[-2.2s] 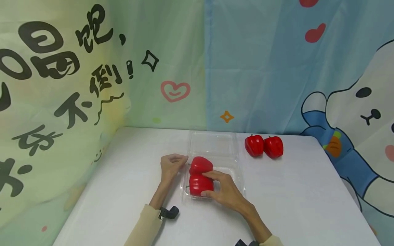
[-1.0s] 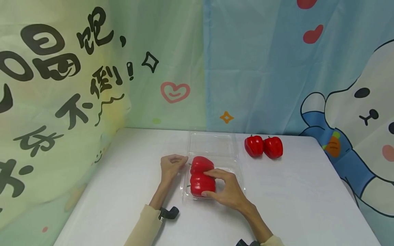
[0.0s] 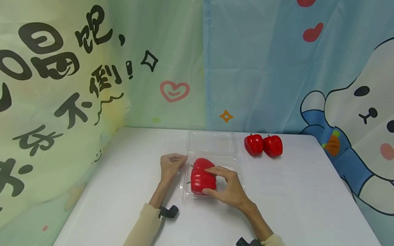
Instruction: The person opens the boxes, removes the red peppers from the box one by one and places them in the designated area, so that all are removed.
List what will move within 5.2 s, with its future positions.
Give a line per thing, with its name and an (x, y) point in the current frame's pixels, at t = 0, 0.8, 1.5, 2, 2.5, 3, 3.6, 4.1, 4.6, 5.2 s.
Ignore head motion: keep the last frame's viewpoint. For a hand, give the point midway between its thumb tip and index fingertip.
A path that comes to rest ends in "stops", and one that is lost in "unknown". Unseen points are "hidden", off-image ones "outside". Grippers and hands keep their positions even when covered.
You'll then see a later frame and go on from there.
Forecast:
red bell pepper: (203, 182) (204, 181) (207, 177) (214, 171) (217, 169) (220, 167) (224, 166) (227, 164) (230, 163) (233, 161)
right hand: (211, 178) (211, 177) (215, 173) (222, 168) (225, 166) (228, 165) (233, 164) (236, 162) (239, 161) (242, 160)

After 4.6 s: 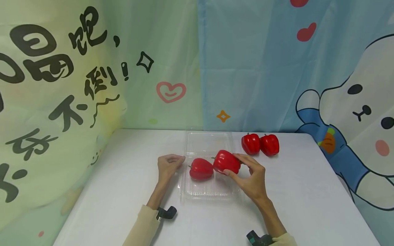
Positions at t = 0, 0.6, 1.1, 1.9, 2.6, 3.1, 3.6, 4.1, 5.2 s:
red bell pepper: (227, 163) (230, 161) (232, 161) (235, 160) (238, 160) (241, 159) (243, 160) (245, 159) (251, 161)
right hand: (236, 161) (240, 159) (241, 159) (245, 159) (248, 158) (250, 158) (253, 158) (256, 157) (261, 158)

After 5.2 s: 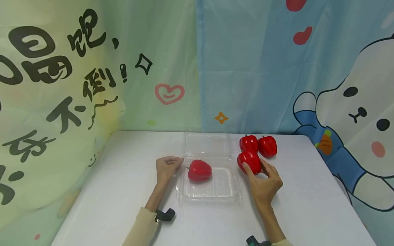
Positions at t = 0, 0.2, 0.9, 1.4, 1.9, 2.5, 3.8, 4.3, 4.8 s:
red bell pepper: (249, 162) (250, 162) (252, 165) (254, 166) (255, 167) (256, 167) (254, 168) stops
right hand: (259, 159) (260, 160) (262, 161) (264, 164) (265, 165) (266, 165) (262, 167) stops

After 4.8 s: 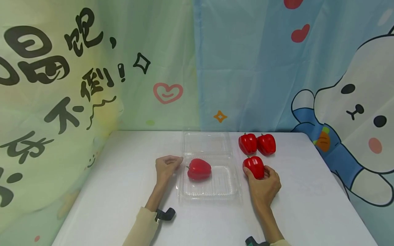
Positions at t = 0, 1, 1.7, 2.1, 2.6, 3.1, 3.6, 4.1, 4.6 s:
right hand: (260, 166) (259, 161) (233, 163) (226, 165) (220, 166) (215, 166) (213, 167) stops

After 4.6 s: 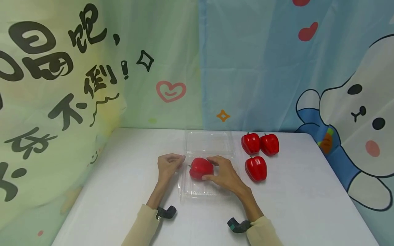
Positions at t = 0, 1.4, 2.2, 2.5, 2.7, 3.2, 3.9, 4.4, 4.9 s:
red bell pepper: (201, 169) (202, 168) (205, 164) (205, 164) (205, 164) (207, 162) (208, 162) stops
right hand: (212, 167) (212, 167) (214, 164) (214, 163) (214, 163) (215, 161) (217, 161) stops

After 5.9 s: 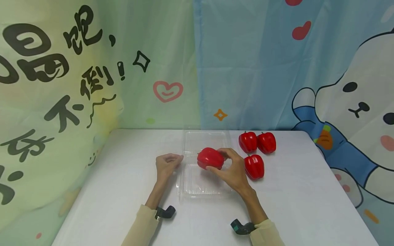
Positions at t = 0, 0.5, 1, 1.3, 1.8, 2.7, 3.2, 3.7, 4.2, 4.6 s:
red bell pepper: (211, 159) (213, 158) (215, 157) (218, 156) (221, 155) (225, 154) (229, 154) (233, 152) (239, 152) (246, 151)
right hand: (219, 158) (221, 157) (224, 156) (226, 155) (229, 154) (234, 152) (238, 152) (243, 152) (250, 151) (256, 150)

